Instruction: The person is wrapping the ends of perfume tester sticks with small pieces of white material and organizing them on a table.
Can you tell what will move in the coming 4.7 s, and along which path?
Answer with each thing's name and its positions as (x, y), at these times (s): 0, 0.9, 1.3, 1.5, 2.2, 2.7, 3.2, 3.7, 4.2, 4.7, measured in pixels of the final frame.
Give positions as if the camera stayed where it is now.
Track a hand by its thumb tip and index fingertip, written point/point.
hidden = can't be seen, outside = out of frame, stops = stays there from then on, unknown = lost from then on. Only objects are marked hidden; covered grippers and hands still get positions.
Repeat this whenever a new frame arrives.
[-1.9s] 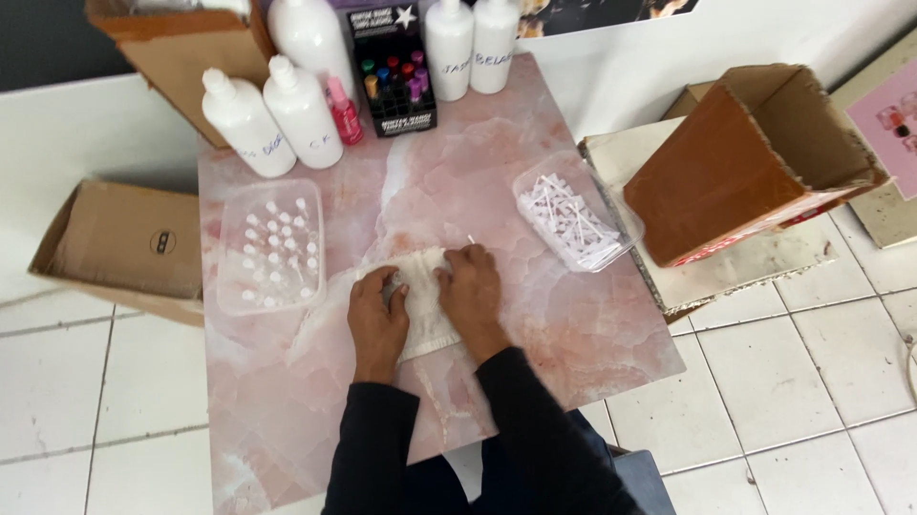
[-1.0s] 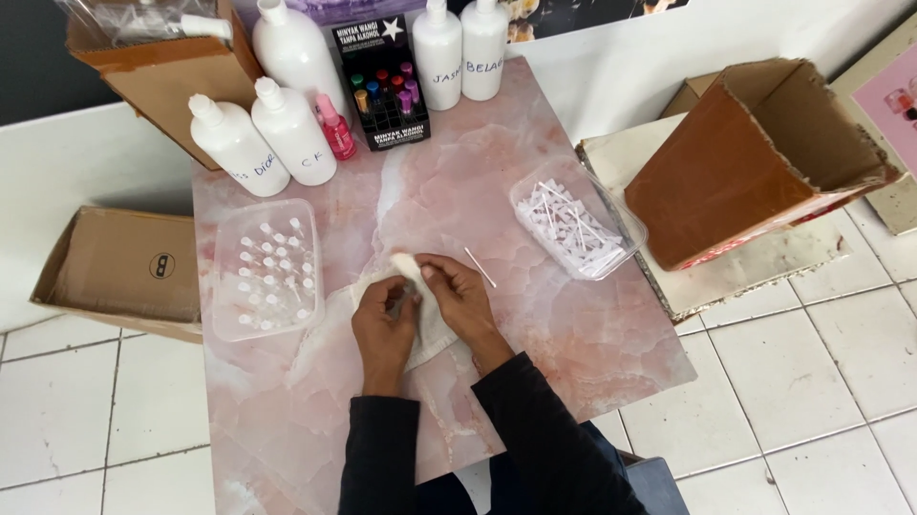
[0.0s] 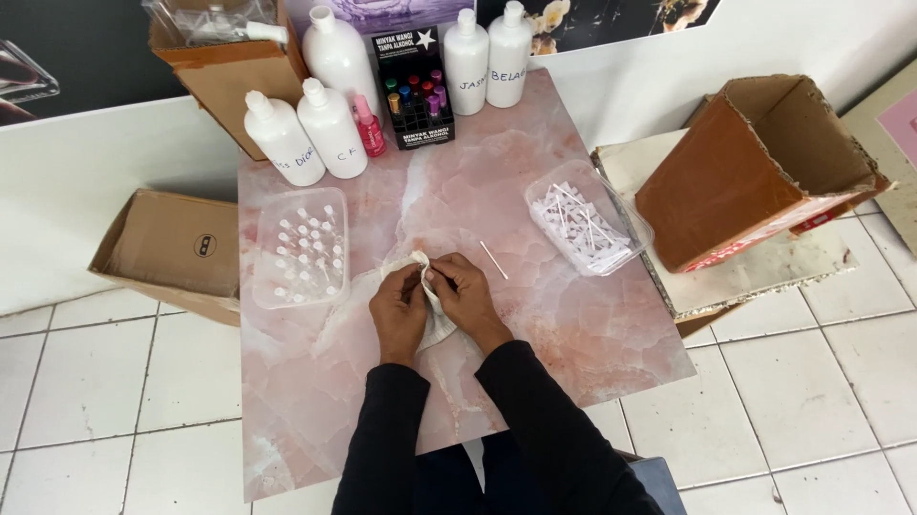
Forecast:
white cloth: (431, 300) (432, 311) (439, 311) (442, 316) (430, 313) stops
left hand: (421, 284)/(420, 266) (424, 286)/(421, 269) (432, 287)/(424, 271) (431, 286)/(427, 273) (421, 283)/(412, 262) (411, 279)/(406, 269) (419, 277)/(412, 268) (424, 284)/(425, 262) (431, 291)/(417, 267) (413, 282)/(397, 258)
right hand: (428, 273)/(419, 265) (431, 270)/(424, 269) (442, 265)/(434, 260) (443, 262)/(432, 269) (432, 278)/(418, 270) (431, 283)/(428, 277) (425, 288)/(422, 274) (431, 284)/(426, 277) (429, 284)/(430, 282) (450, 261)/(425, 268)

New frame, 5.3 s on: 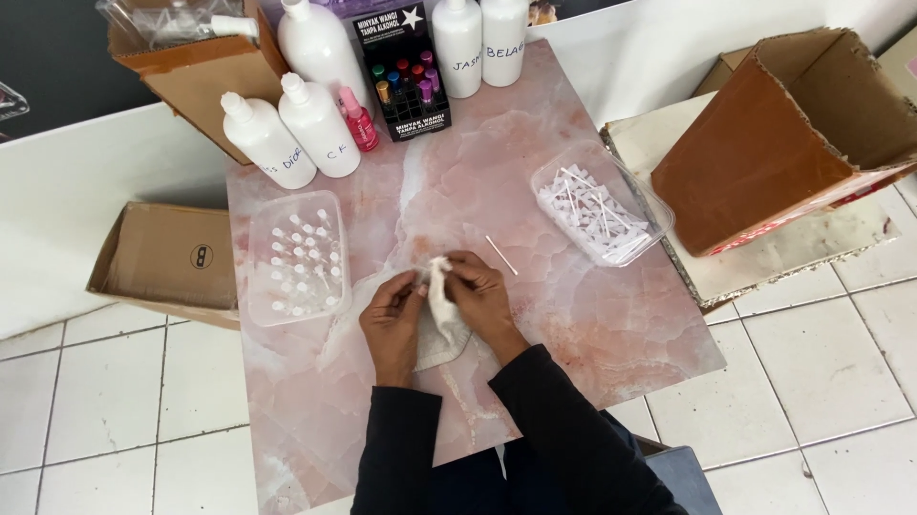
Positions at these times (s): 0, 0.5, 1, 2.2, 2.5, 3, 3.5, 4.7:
left hand: (423, 287)/(413, 270) (429, 290)/(424, 286) (418, 287)/(416, 283) (417, 290)/(410, 274) (423, 294)/(419, 271) (417, 295)/(417, 278) (421, 301)/(419, 292) (426, 313)/(428, 296)
right hand: (439, 273)/(432, 268) (443, 266)/(437, 279) (432, 278)/(433, 275) (425, 290)/(422, 283) (434, 285)/(431, 281) (432, 287)/(424, 285) stops

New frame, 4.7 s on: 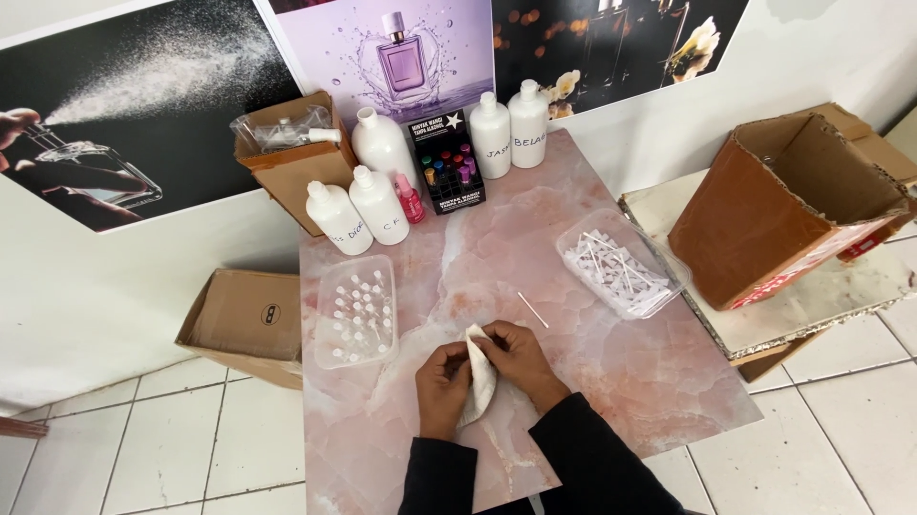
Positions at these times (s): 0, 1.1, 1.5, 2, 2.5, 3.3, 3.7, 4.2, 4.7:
left hand: (470, 361)/(472, 346) (471, 360)/(467, 332) (456, 349)/(451, 340) (456, 343)/(463, 346) (450, 334)/(461, 362) (457, 346)/(461, 366) (456, 350)/(462, 361) (462, 351)/(463, 343) (454, 358)/(456, 350)
right hand: (472, 340)/(471, 340) (471, 345)/(462, 344) (468, 360)/(460, 337) (468, 356)/(462, 344) (468, 357)/(457, 342) (466, 362)/(457, 351) (478, 359)/(459, 342) (473, 354)/(463, 345) (469, 358)/(461, 349)

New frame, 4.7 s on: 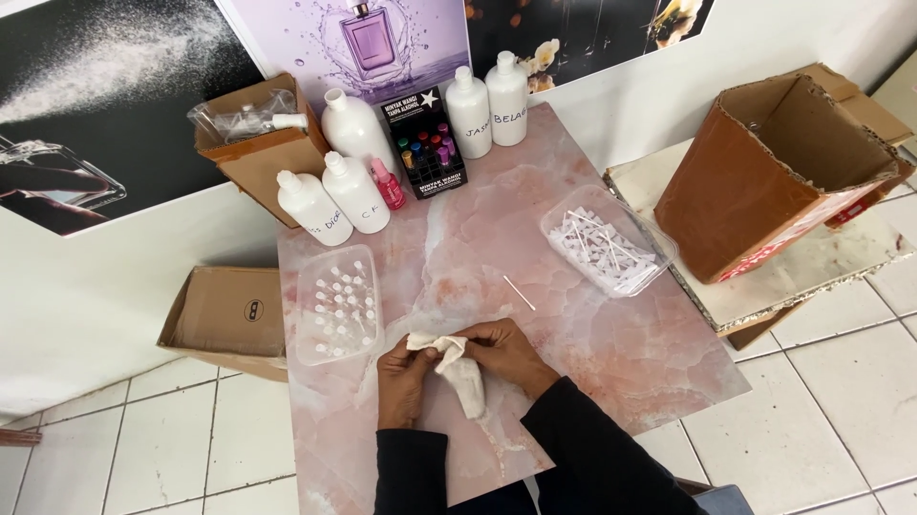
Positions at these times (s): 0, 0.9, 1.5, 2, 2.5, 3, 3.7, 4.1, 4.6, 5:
right hand: (451, 347)/(443, 338) (455, 347)/(440, 334) (468, 329)/(445, 350) (459, 348)/(442, 338) (452, 353)/(450, 340) (454, 348)/(447, 333) (457, 346)/(445, 336) (454, 348)/(448, 335) (451, 360)/(449, 343) (455, 343)/(460, 329)

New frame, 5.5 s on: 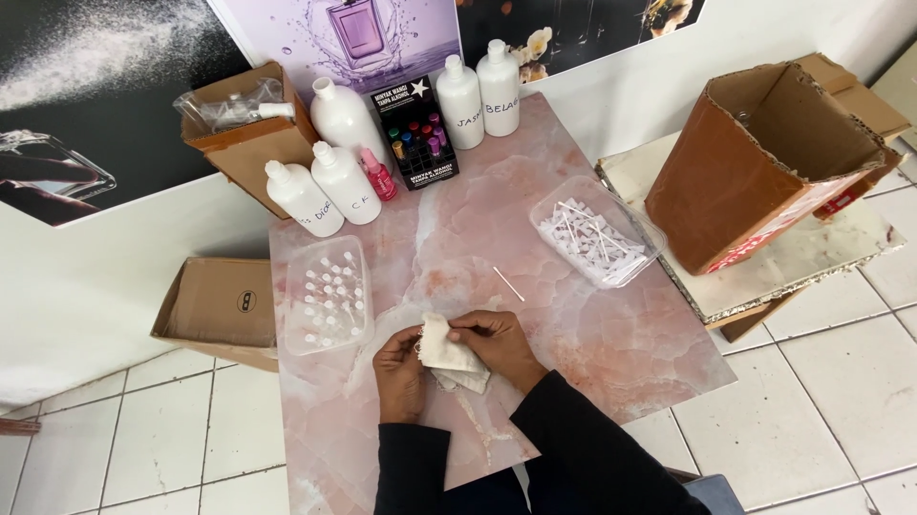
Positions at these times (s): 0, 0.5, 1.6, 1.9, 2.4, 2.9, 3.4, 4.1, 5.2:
white cloth: (451, 355) (455, 370) (456, 373) (456, 368) (452, 351) (447, 352) (448, 349) (430, 351) (442, 352)
left hand: (429, 339)/(424, 328) (427, 331)/(433, 334) (453, 338)/(439, 319) (442, 332)/(441, 318) (457, 338)/(447, 320) (460, 342)/(453, 331) (453, 336)/(447, 323) (433, 335)/(419, 315) (438, 332)/(432, 320)
right hand: (448, 333)/(447, 323) (448, 346)/(441, 327) (445, 339)/(437, 321) (454, 329)/(441, 322) (444, 328)/(447, 313) (449, 320)/(453, 327) (444, 324)/(447, 315) (434, 338)/(424, 323) (442, 331)/(440, 315)

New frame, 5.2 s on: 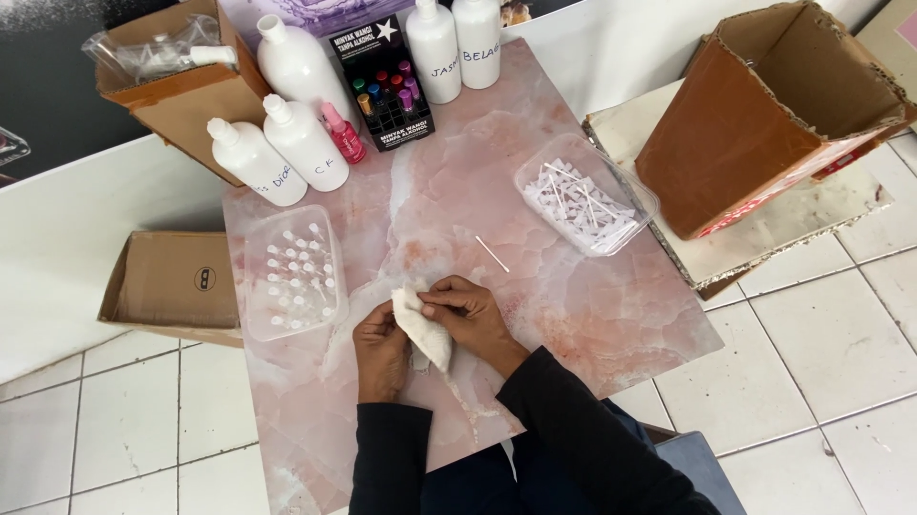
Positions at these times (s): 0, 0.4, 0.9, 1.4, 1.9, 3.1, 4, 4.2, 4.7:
white cloth: (423, 330) (427, 332) (428, 334) (430, 333) (430, 329) (439, 329) (417, 312) (423, 316) (416, 313)
left hand: (417, 309)/(410, 296) (421, 311)/(409, 300) (419, 309)/(412, 291) (420, 308)/(407, 291) (414, 307)/(411, 289) (434, 311)/(422, 304) (393, 312)/(387, 299) (391, 312)/(386, 298) (396, 304)/(389, 294)
right hand: (422, 308)/(419, 291) (420, 308)/(411, 297) (422, 307)/(411, 298) (427, 301)/(418, 297) (430, 293)/(418, 287) (427, 300)/(423, 297) (425, 328)/(413, 284) (453, 309)/(442, 276) (427, 319)/(420, 293)

